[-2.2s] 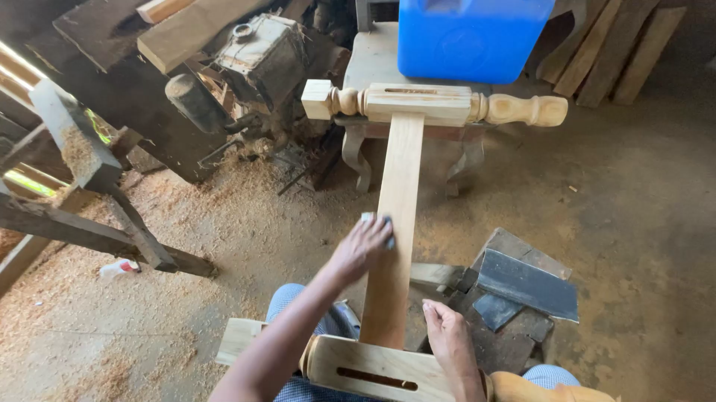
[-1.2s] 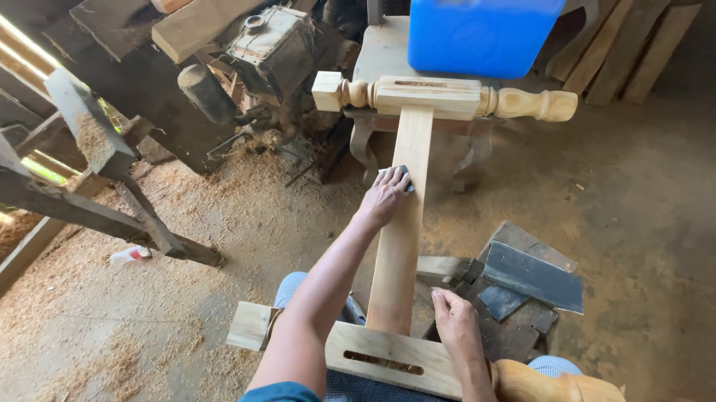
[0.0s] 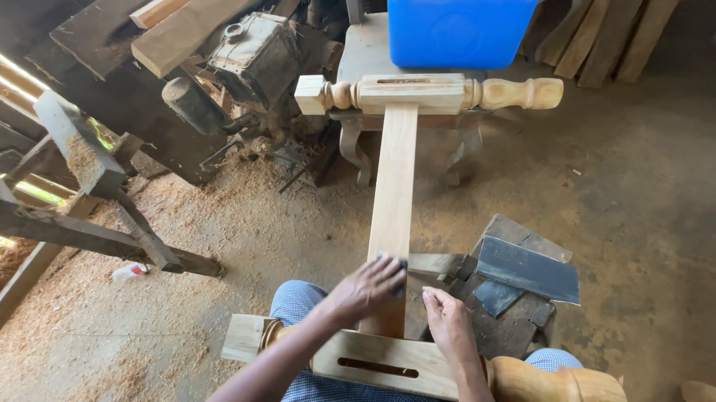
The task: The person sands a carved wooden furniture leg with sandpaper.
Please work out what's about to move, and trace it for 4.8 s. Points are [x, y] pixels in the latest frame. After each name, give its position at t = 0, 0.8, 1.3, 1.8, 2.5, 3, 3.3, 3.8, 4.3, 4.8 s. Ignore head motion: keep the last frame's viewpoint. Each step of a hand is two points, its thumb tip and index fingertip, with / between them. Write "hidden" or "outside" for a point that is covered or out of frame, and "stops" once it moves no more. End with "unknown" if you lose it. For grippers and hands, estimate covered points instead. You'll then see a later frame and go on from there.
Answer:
small dark folded sandpaper: [394, 274] [392, 263] [390, 251] [384, 169] [386, 170] [382, 219] [396, 147] [393, 173] [405, 119] [403, 124]
left hand: [384, 294]/[403, 268] [389, 282]/[401, 256] [389, 272]/[399, 258] [378, 182]/[390, 165] [379, 183]/[395, 163] [376, 237]/[389, 215] [390, 161]/[404, 143] [391, 184]/[399, 162] [405, 128]/[414, 114] [403, 137]/[413, 121]
right hand: [426, 293]/[427, 289] [425, 294]/[426, 291] [425, 294]/[426, 289] [428, 291]/[428, 288] [423, 302]/[429, 295] [415, 206]/[395, 207] [407, 213]/[400, 244] [405, 211]/[400, 234] stops

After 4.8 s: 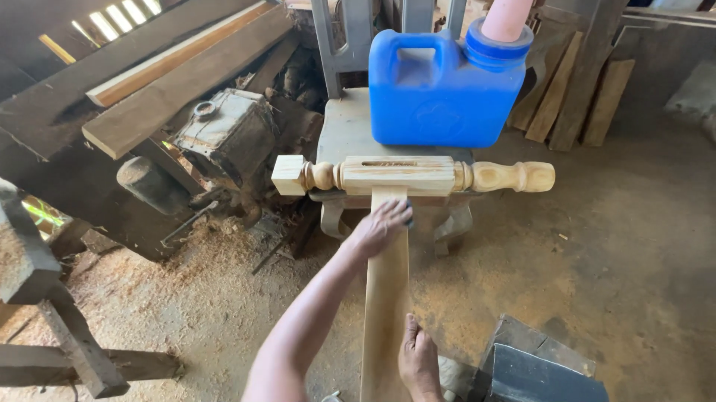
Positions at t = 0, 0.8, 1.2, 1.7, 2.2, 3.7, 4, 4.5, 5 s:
small dark folded sandpaper: [399, 213] [393, 202] [373, 268] [372, 249] [375, 199] [393, 199] [383, 265] [379, 226] [385, 196]
left hand: [400, 226]/[409, 210] [391, 210]/[399, 194] [370, 284]/[379, 261] [358, 265]/[377, 245] [378, 208]/[381, 191] [392, 211]/[401, 196] [378, 289]/[390, 259] [381, 246]/[384, 220] [385, 209]/[392, 197]

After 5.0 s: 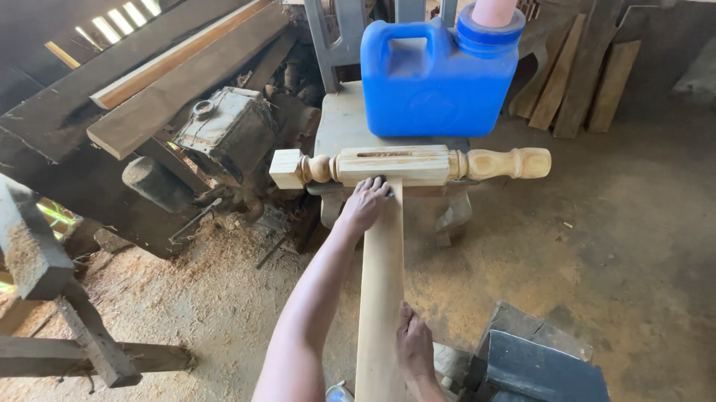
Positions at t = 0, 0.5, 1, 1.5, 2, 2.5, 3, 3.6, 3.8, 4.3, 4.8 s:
small dark folded sandpaper: [379, 186] [393, 234] [396, 263] [386, 287] [428, 266] [408, 258] [408, 264] [406, 208] [406, 229] [406, 226] [406, 239]
left hand: [379, 199]/[386, 187] [393, 252]/[403, 227] [376, 278]/[402, 257] [380, 310]/[382, 276] [367, 288]/[349, 273] [367, 287]/[370, 287] [370, 285]/[371, 286] [375, 288]/[370, 289] stops
right hand: [406, 302]/[395, 327] [411, 303]/[403, 310] [432, 300]/[433, 293] [375, 319]/[398, 268] [455, 265]/[435, 262] [411, 264]/[410, 255] [405, 272]/[408, 256] [404, 211]/[405, 196] [405, 234]/[407, 219] [409, 231]/[408, 218] [407, 241]/[406, 228]

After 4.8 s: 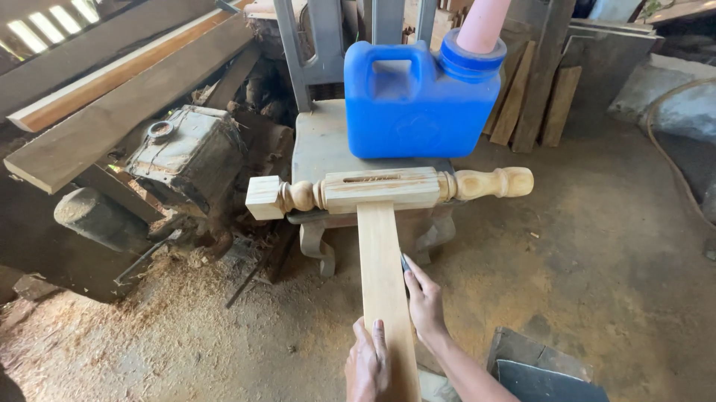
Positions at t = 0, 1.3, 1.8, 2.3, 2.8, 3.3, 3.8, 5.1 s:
small dark folded sandpaper: [405, 266] [404, 264] [406, 277] [396, 253] [403, 249] [399, 222] [401, 240] [409, 267]
right hand: [406, 268]/[403, 253] [405, 272]/[404, 255] [409, 289]/[409, 270] [402, 261]/[399, 243] [404, 258]/[402, 241] [398, 228]/[397, 215] [400, 243]/[400, 229] [408, 272]/[409, 257]

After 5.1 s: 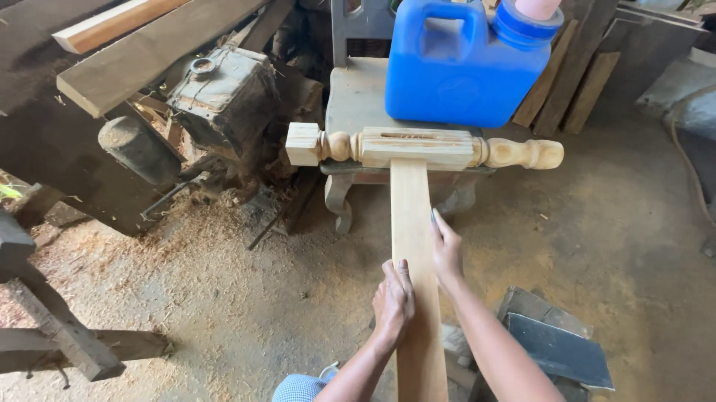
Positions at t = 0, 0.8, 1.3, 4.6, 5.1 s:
small dark folded sandpaper: [434, 221] [435, 228] [442, 334] hidden hidden
left hand: [401, 262]/[396, 268] [402, 260]/[397, 270] [392, 264]/[397, 270] [418, 171]/[400, 135] [393, 196]/[377, 171]
right hand: [433, 226]/[435, 213] [433, 233]/[437, 214] [434, 363]/[432, 334] unknown

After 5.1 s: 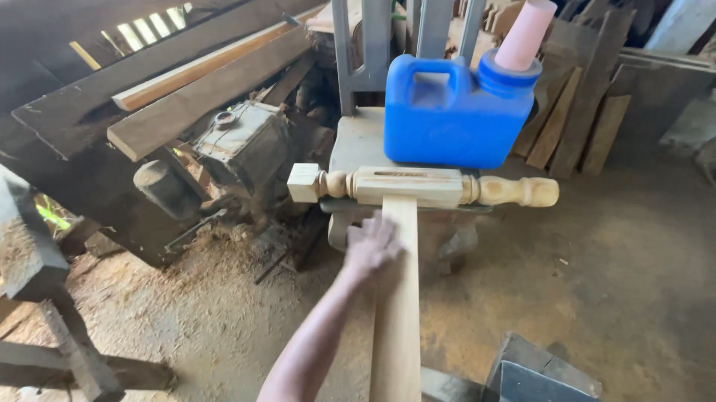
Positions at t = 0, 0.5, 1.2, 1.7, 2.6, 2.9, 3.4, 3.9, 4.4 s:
small dark folded sandpaper: hidden outside outside outside [427, 389] [427, 386] outside [407, 401] outside
left hand: [387, 238]/[372, 215] [411, 339]/[413, 304] outside/[384, 364] outside outside outside outside [398, 392]/[392, 384] [398, 397]/[391, 381]

